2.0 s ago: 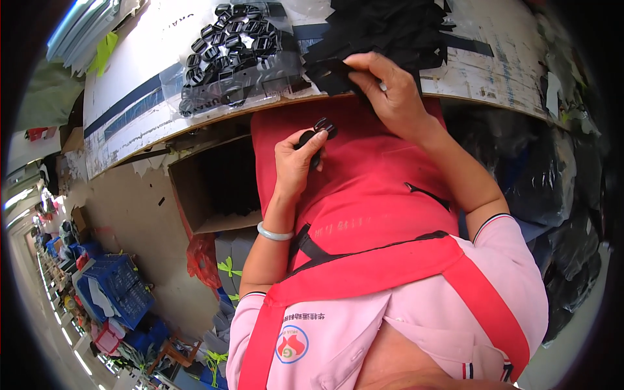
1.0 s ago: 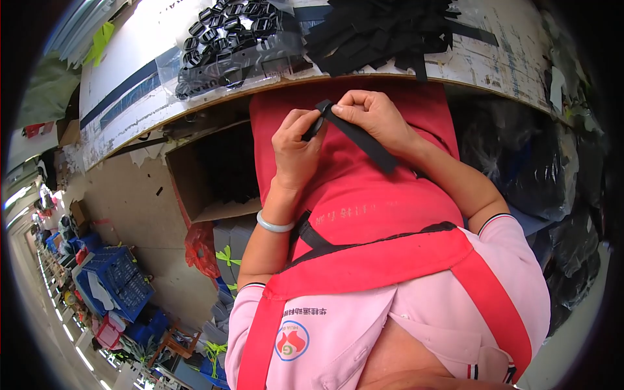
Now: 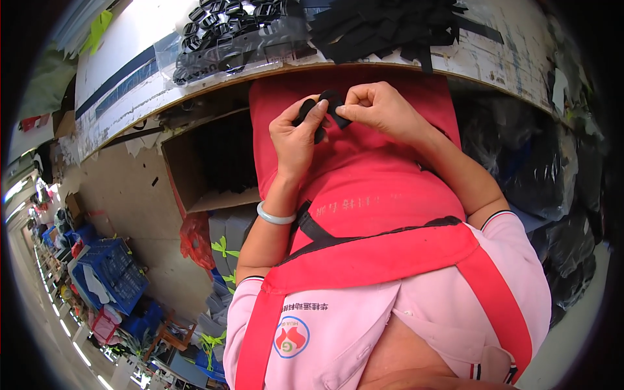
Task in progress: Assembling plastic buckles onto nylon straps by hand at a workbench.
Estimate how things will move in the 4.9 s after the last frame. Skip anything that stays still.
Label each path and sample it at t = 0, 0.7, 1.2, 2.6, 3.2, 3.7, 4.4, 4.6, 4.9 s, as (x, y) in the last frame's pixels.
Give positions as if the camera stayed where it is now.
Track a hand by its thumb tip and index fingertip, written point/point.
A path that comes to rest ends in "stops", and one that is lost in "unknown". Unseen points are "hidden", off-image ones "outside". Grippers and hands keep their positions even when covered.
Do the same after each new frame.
black nylon strap: hidden hidden hidden hidden hidden (375, 29) (360, 119) (352, 117) (347, 125)
black plastic buckle: (327, 99) (341, 123) (344, 134) hidden hidden hidden hidden hidden hidden
black plastic buckle: hidden hidden hidden (325, 109) (302, 102) (317, 103) (319, 95) stops
handful of black plastic buckles: (312, 122) (314, 137) (330, 152) (318, 143) (303, 129) (307, 130) (306, 121) (307, 123) (309, 132)
left hand: (326, 106)/(326, 100) (334, 131)/(335, 121) (335, 147)/(349, 136) (328, 121)/(330, 111) (302, 106)/(307, 105) (316, 111)/(321, 110) (320, 109)/(315, 101) (319, 113)/(317, 104) (308, 101)/(318, 98)
right hand: (341, 111)/(354, 119) (342, 101)/(341, 106) (344, 91)/(337, 94) (331, 103)/(327, 104) (354, 68)/(352, 56) (362, 19)/(366, 13) (332, 91)/(328, 100) (329, 88)/(321, 91) (329, 102)/(325, 100)

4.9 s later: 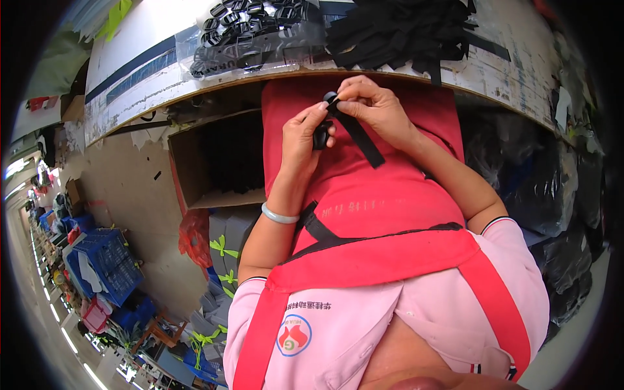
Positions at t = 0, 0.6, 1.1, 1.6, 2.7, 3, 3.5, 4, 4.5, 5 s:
black nylon strap: (357, 131) (346, 117) (345, 116) (345, 129) hidden hidden hidden hidden hidden hidden
black nylon strap: hidden hidden hidden hidden hidden hidden (353, 21) (362, 131) (363, 123) (335, 108)
black plastic buckle: (331, 100) (333, 105) (337, 105) (347, 133) hidden hidden hidden hidden hidden hidden
black plastic buckle: hidden hidden hidden hidden (328, 137) (325, 123) (322, 111) (322, 103) (328, 108) (324, 105)
handful of black plastic buckles: (320, 136) (323, 136) (320, 129) (320, 152) (317, 162) (321, 151) (316, 142) (315, 133) (316, 145) (319, 136)
left hand: (320, 105)/(330, 103) (325, 105)/(336, 108) (335, 113)/(334, 103) (338, 137)/(340, 129) (319, 130)/(334, 137) (319, 122)/(332, 129) (315, 113)/(327, 117) (324, 114)/(327, 109) (320, 114)/(328, 112) (316, 106)/(326, 106)
right hand: (342, 107)/(337, 105) (351, 110)/(347, 101) (348, 103)/(345, 98) (351, 110)/(350, 109) (342, 138)/(338, 129) (347, 48)/(345, 37) (350, 22)/(343, 7) (338, 104)/(340, 113) (338, 99)/(331, 101) (343, 108)/(340, 102)

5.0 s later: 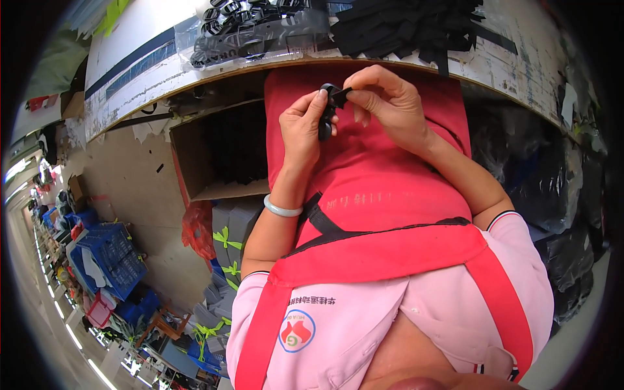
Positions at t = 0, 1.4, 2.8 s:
black nylon strap: (341, 97) (341, 119) (346, 125)
black plastic buckle: (330, 94) (342, 119) (348, 135)
handful of black plastic buckles: (325, 126) (320, 140) (328, 149)
left hand: (322, 95)/(331, 95) (340, 127)/(343, 116) (346, 140)/(348, 130)
right hand: (350, 96)/(347, 90) (349, 101)/(345, 105) (346, 120)/(340, 108)

